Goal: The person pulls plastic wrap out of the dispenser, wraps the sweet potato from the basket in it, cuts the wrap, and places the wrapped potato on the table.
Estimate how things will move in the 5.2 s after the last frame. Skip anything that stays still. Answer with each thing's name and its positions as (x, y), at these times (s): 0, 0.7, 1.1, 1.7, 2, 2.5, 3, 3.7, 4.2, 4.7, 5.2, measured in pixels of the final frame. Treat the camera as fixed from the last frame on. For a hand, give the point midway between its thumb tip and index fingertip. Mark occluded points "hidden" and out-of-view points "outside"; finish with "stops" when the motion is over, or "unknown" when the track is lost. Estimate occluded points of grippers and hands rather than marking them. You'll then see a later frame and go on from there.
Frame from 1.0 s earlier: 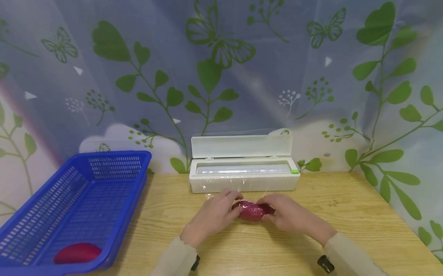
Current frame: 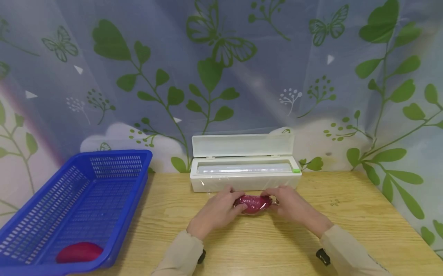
purple sweet potato: (253, 203) (252, 203) (254, 206) (274, 206) stops
clear plastic wrap sheet: (244, 190) (247, 190) (250, 191) (279, 199) stops
left hand: (244, 196) (242, 195) (243, 196) (264, 175) (272, 169) (284, 166) (292, 166) (293, 168) (290, 169) stops
right hand: (263, 199) (260, 200) (275, 196) (291, 169) (288, 168) stops

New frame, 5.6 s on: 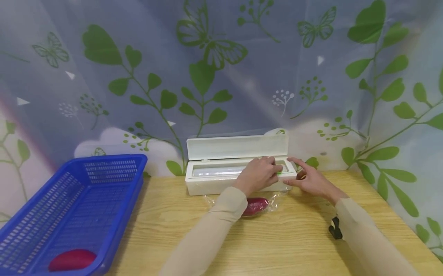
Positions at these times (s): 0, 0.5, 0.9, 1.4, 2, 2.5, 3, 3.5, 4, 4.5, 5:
green slide cutter: (279, 173) (272, 173) (267, 173) (256, 174) (246, 174) (243, 175) (238, 175) (227, 175) (215, 176) (212, 176) (198, 176)
left hand: (274, 171) (269, 172) (265, 172) (254, 173) (246, 174) (242, 174) (238, 174) (227, 175) (216, 175) (212, 175) (200, 175)

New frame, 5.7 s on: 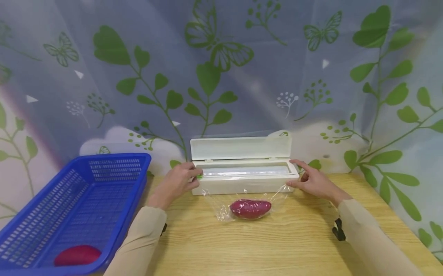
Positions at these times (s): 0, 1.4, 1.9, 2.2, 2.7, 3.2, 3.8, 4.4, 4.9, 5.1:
purple sweet potato: (251, 209) (251, 209) (251, 209) (253, 207) (247, 201) (247, 200) (248, 205) (247, 216) (247, 210) (248, 208)
clear plastic wrap sheet: (245, 195) (245, 195) (245, 195) (250, 193) (247, 198) (247, 199) (246, 204) (245, 215) (246, 210) (247, 209)
left hand: (202, 176) (198, 175) (238, 201) (246, 206) (244, 198) (242, 197) (238, 199) (231, 205) (238, 206) (239, 204)
right hand: (285, 169) (285, 170) (290, 170) (288, 180) (256, 200) (254, 198) (254, 205) (258, 213) (254, 205) (253, 208)

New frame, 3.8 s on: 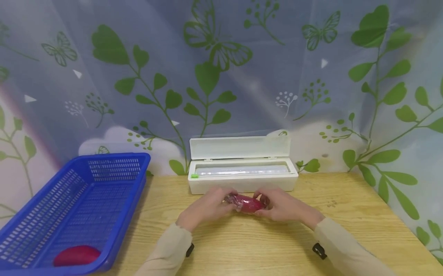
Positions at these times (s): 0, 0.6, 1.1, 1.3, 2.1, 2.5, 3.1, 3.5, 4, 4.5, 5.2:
purple sweet potato: (247, 204) (246, 215) (246, 209) (247, 208) (248, 214) (248, 212) (247, 210) (247, 205) (247, 209) (246, 212) (243, 205)
clear plastic wrap sheet: (246, 203) (245, 214) (245, 209) (246, 208) (246, 214) (244, 212) (244, 210) (245, 205) (247, 209) (246, 212) (243, 205)
left hand: (237, 198) (231, 205) (238, 205) (238, 203) (228, 212) (216, 210) (214, 199) (225, 198) (235, 205) (238, 205) (232, 195)
right hand: (253, 204) (257, 212) (254, 205) (252, 207) (263, 210) (259, 212) (251, 208) (254, 206) (256, 209) (250, 208) (252, 200)

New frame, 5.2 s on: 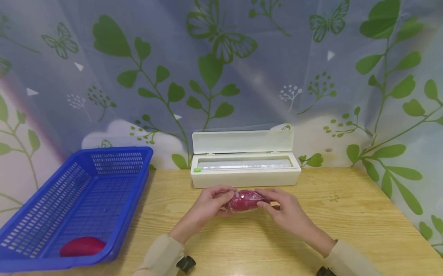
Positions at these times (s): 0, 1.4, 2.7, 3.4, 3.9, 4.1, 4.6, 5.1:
purple sweet potato: (246, 200) (252, 209) (304, 198) (351, 193) (355, 197) (355, 197) (358, 198) (361, 199)
clear plastic wrap sheet: (246, 200) (252, 209) (304, 198) (351, 193) (355, 197) (355, 197) (358, 198) (361, 199)
left hand: (235, 190) (245, 206) (216, 177) (212, 166) stops
right hand: (254, 195) (259, 211) (303, 198) (346, 194) (351, 197) (351, 194) (304, 170) (278, 157)

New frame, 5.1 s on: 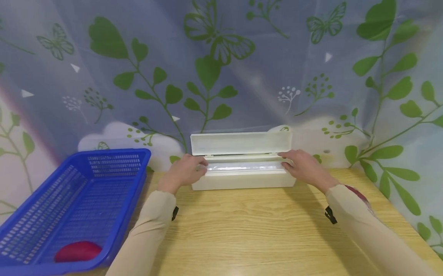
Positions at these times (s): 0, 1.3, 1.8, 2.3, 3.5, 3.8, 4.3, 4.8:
clear plastic wrap sheet: (244, 166) (244, 163) (244, 161) (243, 159) (245, 152) (245, 151) stops
left hand: (209, 165) (204, 160) (202, 153) (201, 145) (199, 140) (198, 138) (196, 136) (194, 134)
right hand: (277, 159) (283, 153) (285, 148) (288, 143) (292, 135) (293, 133) (295, 131) (299, 130)

